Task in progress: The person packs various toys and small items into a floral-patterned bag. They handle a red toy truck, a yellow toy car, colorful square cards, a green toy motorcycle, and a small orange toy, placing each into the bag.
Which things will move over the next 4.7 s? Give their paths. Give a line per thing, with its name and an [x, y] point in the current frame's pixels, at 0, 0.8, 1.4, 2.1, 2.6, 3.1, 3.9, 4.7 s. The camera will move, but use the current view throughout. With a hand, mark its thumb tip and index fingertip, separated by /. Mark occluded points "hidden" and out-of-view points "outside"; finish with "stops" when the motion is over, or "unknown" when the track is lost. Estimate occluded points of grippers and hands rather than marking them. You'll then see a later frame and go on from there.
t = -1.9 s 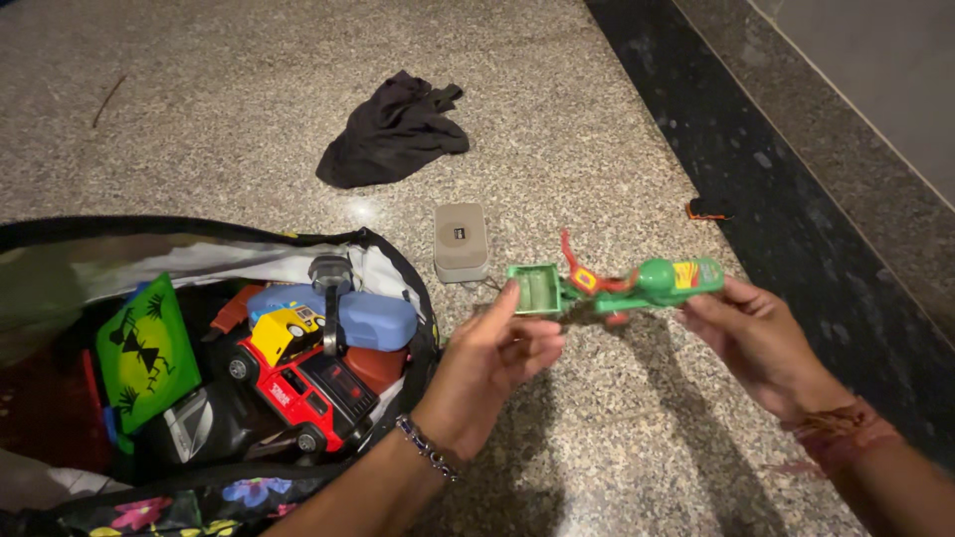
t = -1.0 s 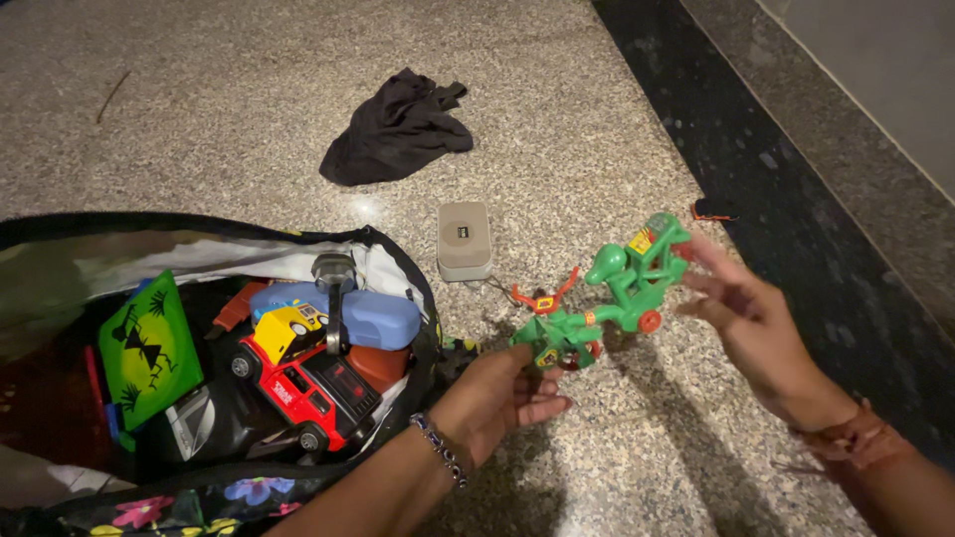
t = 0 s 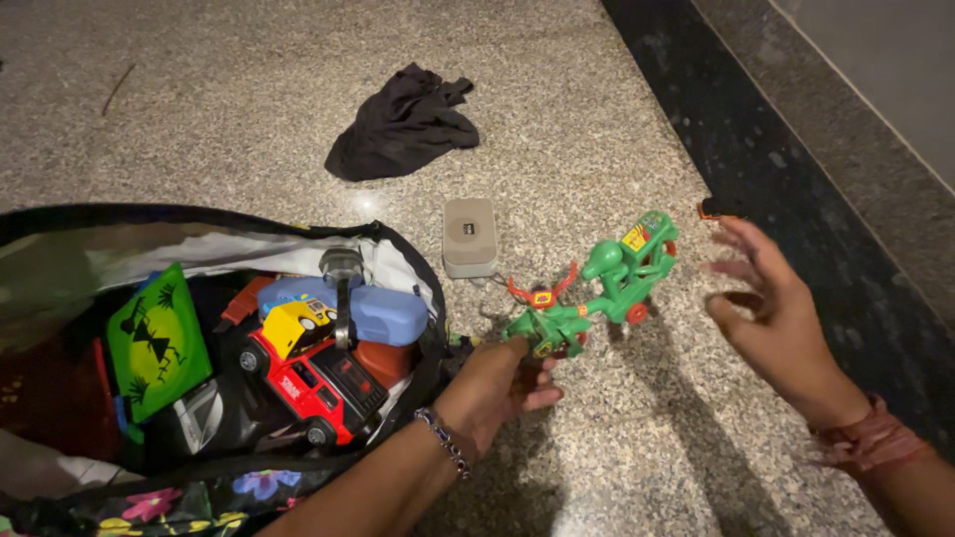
green toy bicycle: [594, 301] [611, 352] [615, 340] [282, 333] [168, 420] [153, 402] stops
black floral bag: [216, 380] [216, 380] [216, 380] [216, 380] [264, 406] [260, 372] stops
left hand: [525, 340]/[546, 355] [547, 310]/[558, 354] [564, 305]/[522, 263] [225, 221]/[232, 180] [63, 217]/[101, 244] [323, 253]/[301, 233] [586, 367]/[558, 323] [538, 386]/[548, 318]
right hand: [707, 301]/[718, 224] [648, 341]/[632, 344] [657, 328]/[642, 366] [377, 351]/[359, 337] [234, 393]/[234, 380] [340, 364]/[317, 353] [693, 279]/[694, 267] [717, 253]/[711, 234]

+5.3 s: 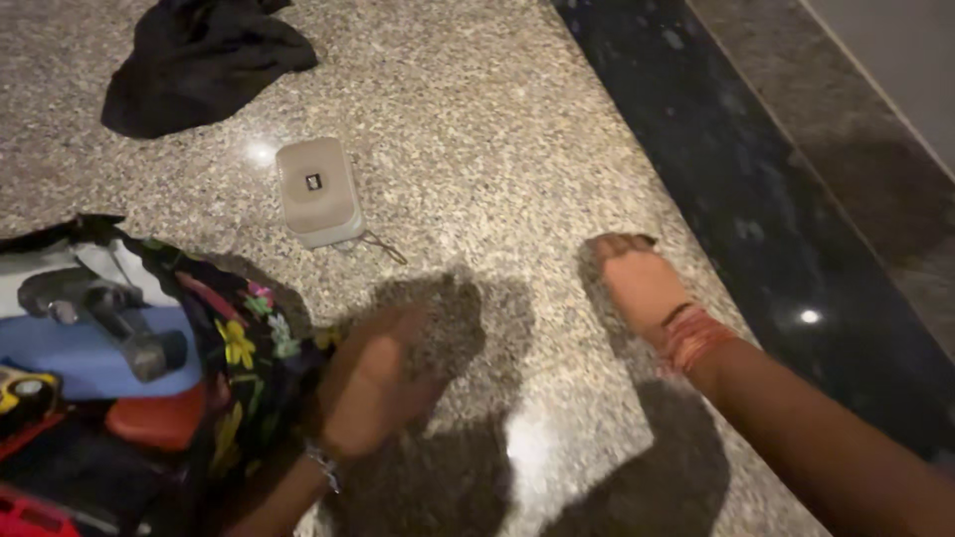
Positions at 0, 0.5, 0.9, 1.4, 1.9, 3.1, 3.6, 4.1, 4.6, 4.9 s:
small orange toy car: [563, 211] [473, 360] [462, 361] [349, 334] outside outside stops
grey portable speaker: [318, 189] [318, 189] [318, 189] [318, 189] [318, 189] [318, 189] [318, 189] [319, 196] [335, 201] [404, 228]
left hand: [441, 380]/[427, 302] [468, 393]/[458, 336] [446, 374]/[451, 352] [327, 371]/[324, 322] outside [294, 384]/[270, 322] [398, 259]/[329, 215] [377, 226]/[274, 206] [381, 225]/[305, 215] [405, 238]/[402, 252]
right hand: [614, 266]/[598, 241] [477, 342]/[448, 306] [485, 350]/[459, 317] [471, 347]/[447, 291] [450, 370]/[430, 324] [471, 351]/[454, 318] [507, 301]/[492, 287] [507, 310]/[494, 301] [511, 306]/[497, 299] [508, 308]/[496, 283]

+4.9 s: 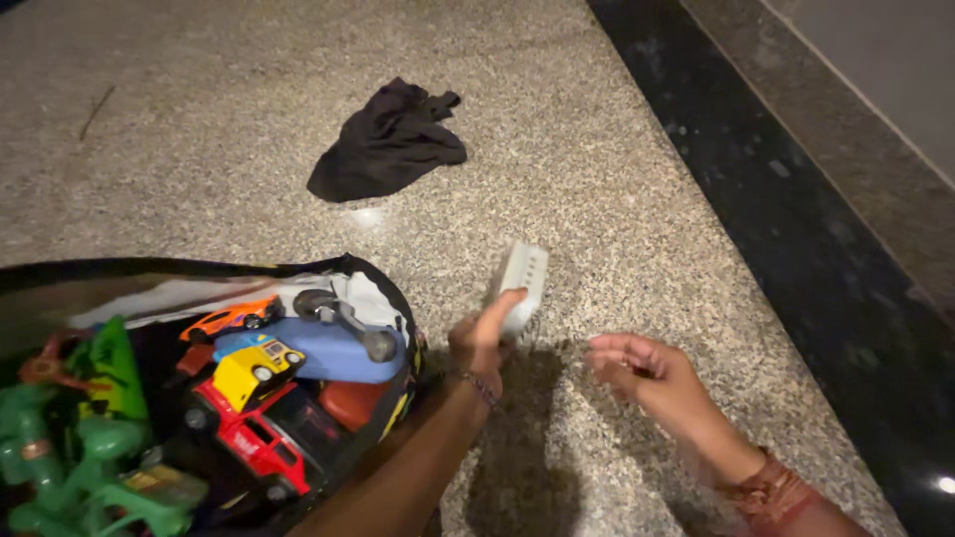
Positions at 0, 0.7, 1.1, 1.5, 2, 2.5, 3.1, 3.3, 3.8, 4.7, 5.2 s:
grey portable speaker: [519, 286] [527, 379] [403, 377] outside outside hidden hidden hidden hidden hidden hidden
black floral bag: [201, 406] [201, 406] [201, 406] [201, 406] [242, 433] [240, 429] [254, 388] [260, 378] [456, 329] [621, 350] [648, 370]
left hand: [518, 294]/[509, 307] [526, 328]/[515, 297] [322, 245]/[297, 218] outside outside outside outside outside [87, 205]/[151, 230] [496, 261]/[475, 320] [401, 188]/[377, 228]
right hand: [600, 369]/[591, 345] [555, 374]/[563, 259] [474, 331]/[538, 252] [232, 373]/[323, 311] [38, 455]/[128, 438] [302, 289]/[340, 261] [428, 253]/[412, 271] [436, 209]/[416, 236] [803, 44]/[755, 112] [889, 214]/[888, 243] [921, 217]/[937, 234]

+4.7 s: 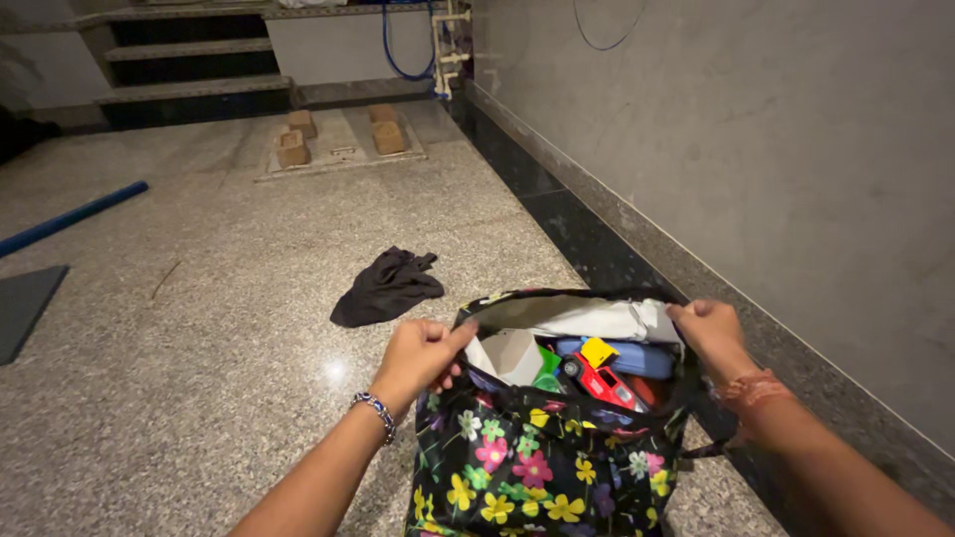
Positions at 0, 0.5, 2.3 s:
black floral bag: [555, 421] [575, 439] [579, 430]
left hand: [470, 324]/[460, 360] [409, 305]/[392, 331] [381, 344]/[355, 333]
right hand: [672, 310]/[680, 327] [673, 306]/[684, 314] [682, 373]/[686, 368]

